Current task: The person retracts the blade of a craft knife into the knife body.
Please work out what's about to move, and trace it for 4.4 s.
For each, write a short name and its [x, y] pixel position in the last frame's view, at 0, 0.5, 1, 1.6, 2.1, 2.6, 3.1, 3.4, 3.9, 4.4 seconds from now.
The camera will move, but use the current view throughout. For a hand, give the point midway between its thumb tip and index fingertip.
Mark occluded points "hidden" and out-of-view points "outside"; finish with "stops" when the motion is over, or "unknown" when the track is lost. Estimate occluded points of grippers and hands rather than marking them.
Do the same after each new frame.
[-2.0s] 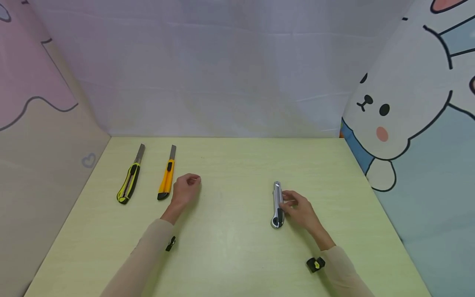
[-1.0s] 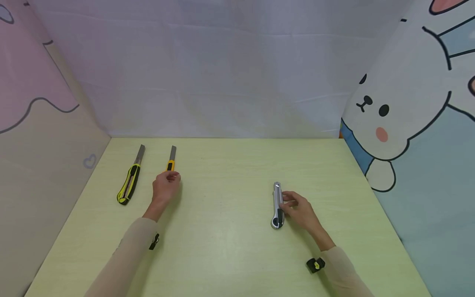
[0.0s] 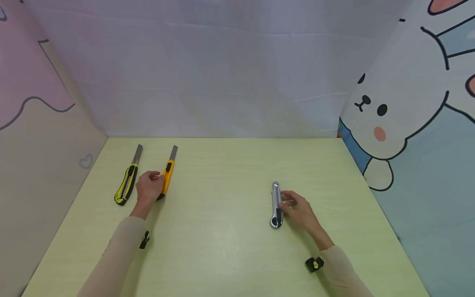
orange-yellow craft knife with black end: [167, 178] [167, 179] [169, 179] [169, 178] [168, 179] [169, 180] [172, 179] [175, 179] [183, 179] [192, 182]
left hand: [160, 175] [163, 177] [164, 178] [165, 179] [164, 179] [166, 180] [168, 179] [170, 177] [177, 177] [187, 178]
right hand: [280, 199] [279, 200] [280, 199] [280, 200] [280, 200] [279, 199] [281, 196] [282, 193] [279, 190] [274, 188]

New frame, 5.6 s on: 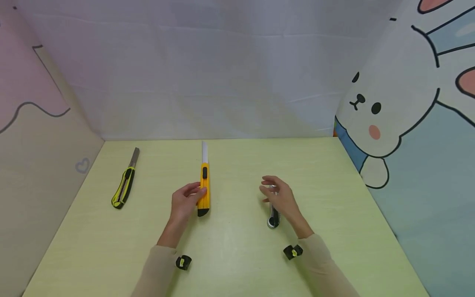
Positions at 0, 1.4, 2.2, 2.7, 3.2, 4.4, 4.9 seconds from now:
orange-yellow craft knife with black end: [205, 189] [224, 194] [234, 197] [240, 199] stops
left hand: [202, 185] [222, 191] [232, 193] [238, 195] [241, 198] stops
right hand: [260, 184] [248, 182] [242, 181] stops

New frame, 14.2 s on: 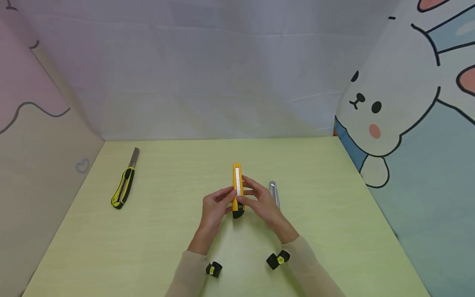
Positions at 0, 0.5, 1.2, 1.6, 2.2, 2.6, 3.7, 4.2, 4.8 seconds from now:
orange-yellow craft knife with black end: [238, 191] [238, 196] [237, 201] [237, 204] stops
left hand: [235, 189] [235, 195] [235, 199] [235, 202] [233, 203] [233, 204] [224, 194] [216, 192] [204, 187]
right hand: [238, 186] [238, 191] [238, 197] [238, 199] [237, 202] stops

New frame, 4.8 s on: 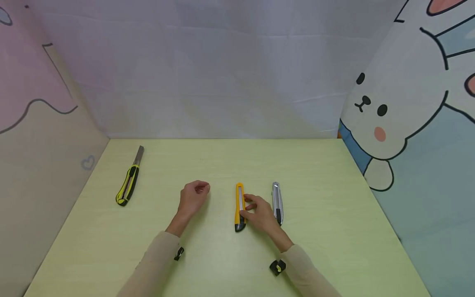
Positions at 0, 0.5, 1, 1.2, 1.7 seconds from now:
left hand: [208, 187] [196, 182] [186, 178] [180, 174] [171, 174]

